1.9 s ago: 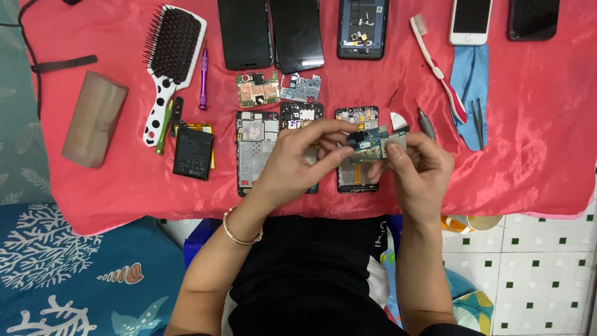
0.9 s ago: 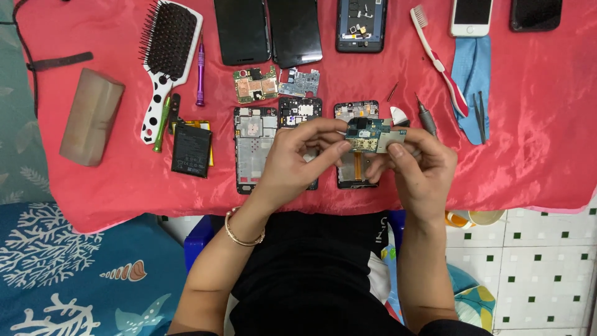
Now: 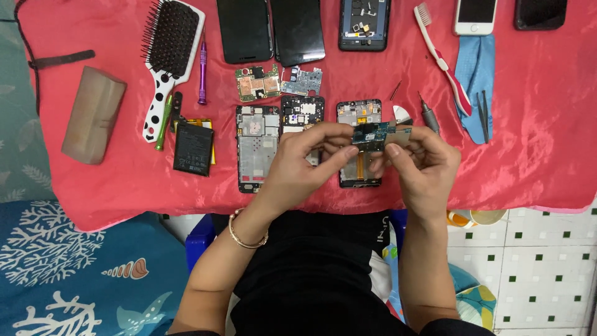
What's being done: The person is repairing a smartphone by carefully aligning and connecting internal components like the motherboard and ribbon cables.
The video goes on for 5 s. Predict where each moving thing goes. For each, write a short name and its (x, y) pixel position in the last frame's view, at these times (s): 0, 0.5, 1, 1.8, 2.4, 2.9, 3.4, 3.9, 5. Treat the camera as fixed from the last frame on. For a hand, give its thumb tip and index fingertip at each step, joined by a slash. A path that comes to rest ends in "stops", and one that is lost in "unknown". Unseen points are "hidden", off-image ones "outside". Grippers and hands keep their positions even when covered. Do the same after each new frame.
blue-green phone motherboard: (380, 136) (380, 150) (371, 159) (373, 159) (372, 143) (370, 143) (372, 140) (368, 143) (366, 143)
left hand: (350, 151)/(356, 130) (349, 149)/(362, 138) (341, 146)/(354, 145) (345, 146)/(356, 143) (350, 160)/(346, 154) (348, 160)/(344, 153) (336, 146)/(341, 141) (333, 144)/(346, 145) (337, 148)/(347, 161)
right hand: (387, 145)/(389, 135) (386, 154)/(394, 119) (382, 172)/(387, 132) (385, 165)/(388, 135) (386, 151)/(381, 152) (383, 150)/(378, 151) (388, 148)/(383, 147) (381, 149)/(376, 151) (374, 155)/(369, 151)

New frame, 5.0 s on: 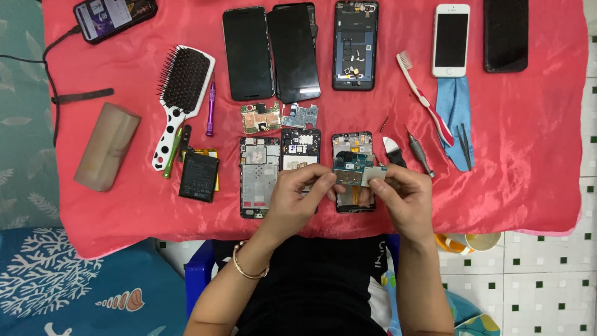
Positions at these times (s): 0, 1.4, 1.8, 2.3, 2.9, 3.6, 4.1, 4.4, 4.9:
blue-green phone motherboard: (358, 170) (353, 182) (351, 187) (353, 187) (354, 181) (355, 196) (358, 206) (359, 211) (362, 215)
left hand: (332, 174)/(342, 187) (323, 171)/(332, 160) (328, 184)/(336, 163) (333, 187)/(339, 177) (339, 194)/(335, 176) (336, 191)/(335, 185) (338, 204)/(336, 205) (337, 213)/(341, 211) (338, 215)/(344, 218)
right hand: (367, 181)/(362, 177) (369, 183)/(368, 171) (362, 191)/(369, 172) (362, 189)/(365, 174) (367, 184)/(363, 191) (361, 197)/(359, 192) (367, 199)/(365, 197) (374, 200)/(365, 208) (377, 202)/(367, 212)

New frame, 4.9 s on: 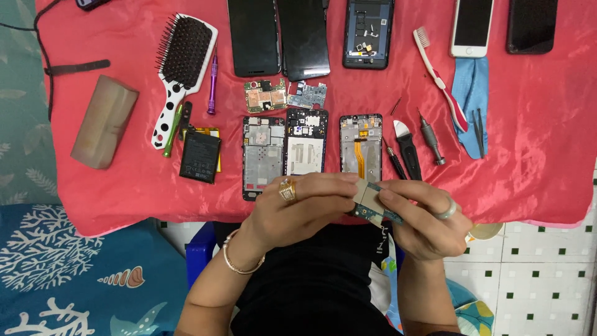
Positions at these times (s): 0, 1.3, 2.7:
blue-green phone motherboard: (375, 203) (363, 208) (366, 157)
left hand: (350, 202)/(356, 206) (341, 190)/(339, 199) (351, 168)/(349, 175)
right hand: (391, 189)/(379, 200) (373, 199)/(378, 200) (380, 161)/(374, 163)

